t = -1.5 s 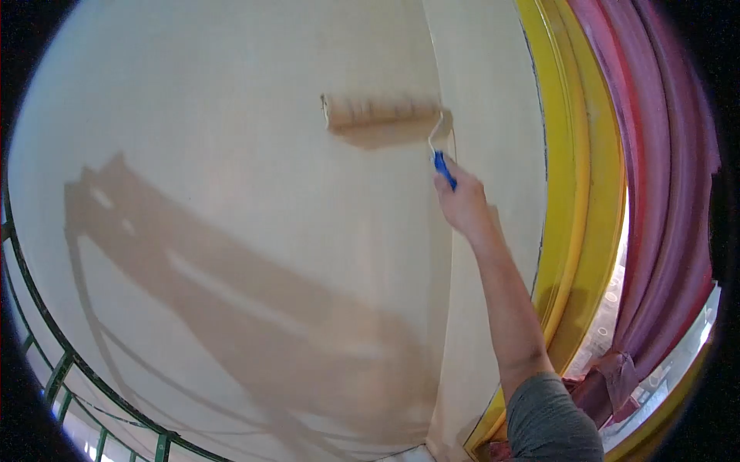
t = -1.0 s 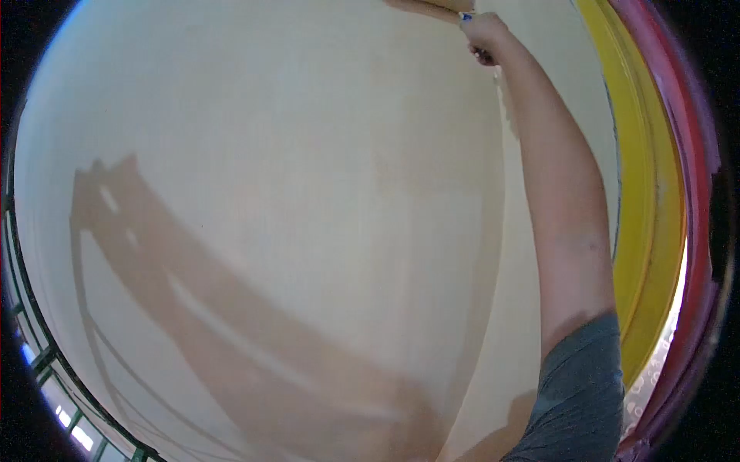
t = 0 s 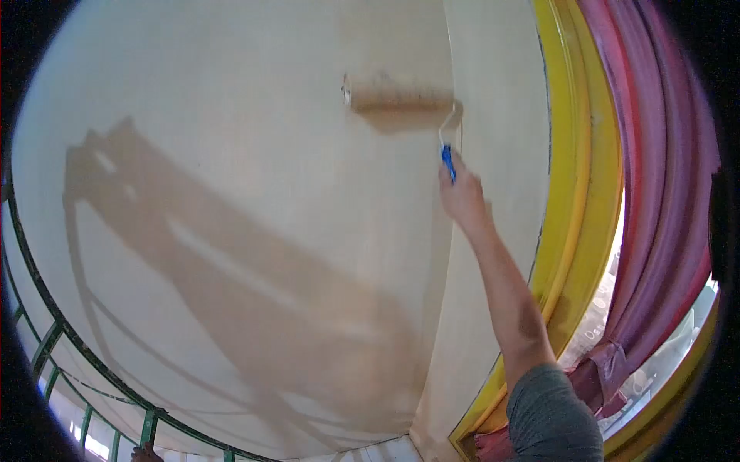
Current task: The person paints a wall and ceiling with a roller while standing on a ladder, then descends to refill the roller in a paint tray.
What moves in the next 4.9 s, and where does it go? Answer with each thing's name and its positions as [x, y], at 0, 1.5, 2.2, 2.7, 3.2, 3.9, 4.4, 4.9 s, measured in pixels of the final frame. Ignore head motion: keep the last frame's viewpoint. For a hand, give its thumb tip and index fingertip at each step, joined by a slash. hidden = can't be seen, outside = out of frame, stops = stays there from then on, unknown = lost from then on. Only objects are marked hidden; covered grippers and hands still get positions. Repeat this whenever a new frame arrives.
paint roller with blue handle: [400, 95] [403, 159] [397, 315] [398, 227] [394, 337] [393, 351] [387, 338] [368, 367]
right hand: [446, 168]/[452, 151] [433, 236]/[443, 213] [424, 365]/[433, 346] [425, 294]/[435, 278] [423, 383]/[429, 369] [422, 392]/[427, 380] [415, 383]/[421, 373] [410, 401]/[411, 404]

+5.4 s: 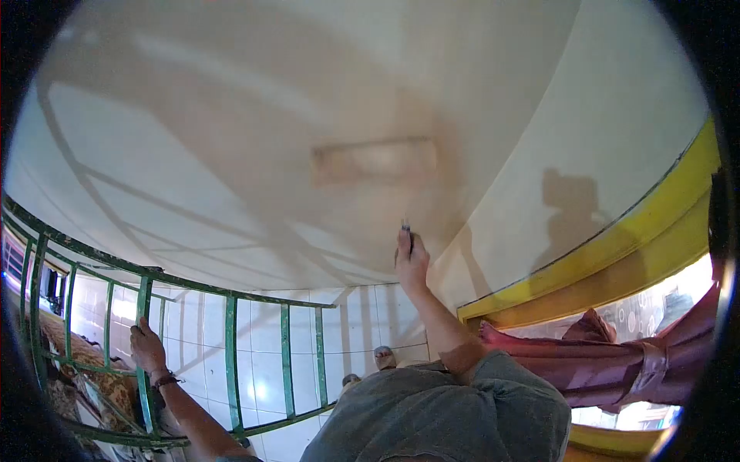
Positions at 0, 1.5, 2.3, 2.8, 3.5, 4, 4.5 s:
paint roller with blue handle: [376, 161] [371, 158] outside outside outside hidden hidden
left hand: [142, 318]/[140, 332] [143, 317]/[142, 327] [62, 300]/[54, 297] [139, 295]/[150, 298] [155, 279]/[162, 290] [150, 300]/[150, 302] [28, 242]/[24, 244]
right hand: [404, 231]/[400, 242] [396, 228]/[396, 242] [411, 62]/[408, 93] [433, 55]/[409, 89] [461, 91]/[466, 125] unknown

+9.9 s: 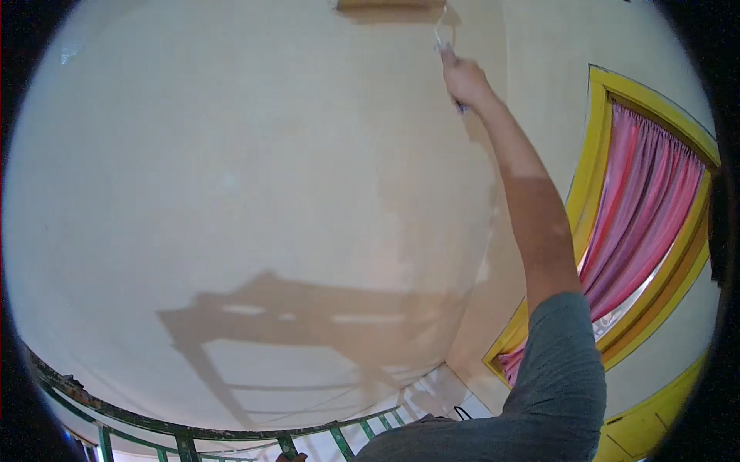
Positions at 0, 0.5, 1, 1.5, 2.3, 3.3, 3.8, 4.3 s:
paint roller with blue handle: [391, 3] [391, 66] outside [372, 52] [375, 91] outside [386, 58] [363, 227]
right hand: [442, 51]/[450, 80] [449, 119]/[451, 146] [418, 2]/[428, 40] [431, 107]/[432, 135] [433, 165]/[435, 187] [373, 12]/[389, 51] [362, 15]/[373, 51] [401, 277]/[406, 283]

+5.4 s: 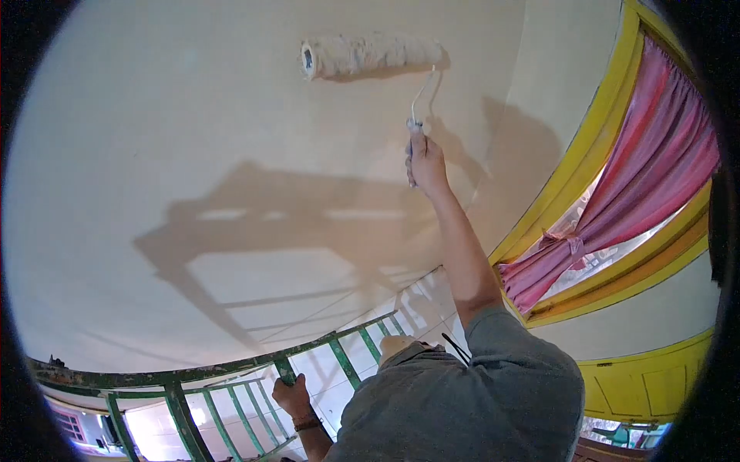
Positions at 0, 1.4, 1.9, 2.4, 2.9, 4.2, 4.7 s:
paint roller with blue handle: [372, 55] [378, 115] [385, 178] [388, 204] [389, 175] [382, 250] [383, 241]
left hand: [301, 377]/[291, 383] [303, 375]/[299, 383] [301, 374]/[292, 381] [297, 376]/[278, 385] [291, 382]/[278, 389] [292, 378]/[271, 384] [293, 375]/[285, 388]
right hand: [414, 135]/[410, 159] [424, 171]/[422, 189] [423, 217]/[422, 230] [413, 235]/[413, 244] [407, 214]/[404, 225] [408, 275]/[410, 280] [410, 269]/[410, 277]

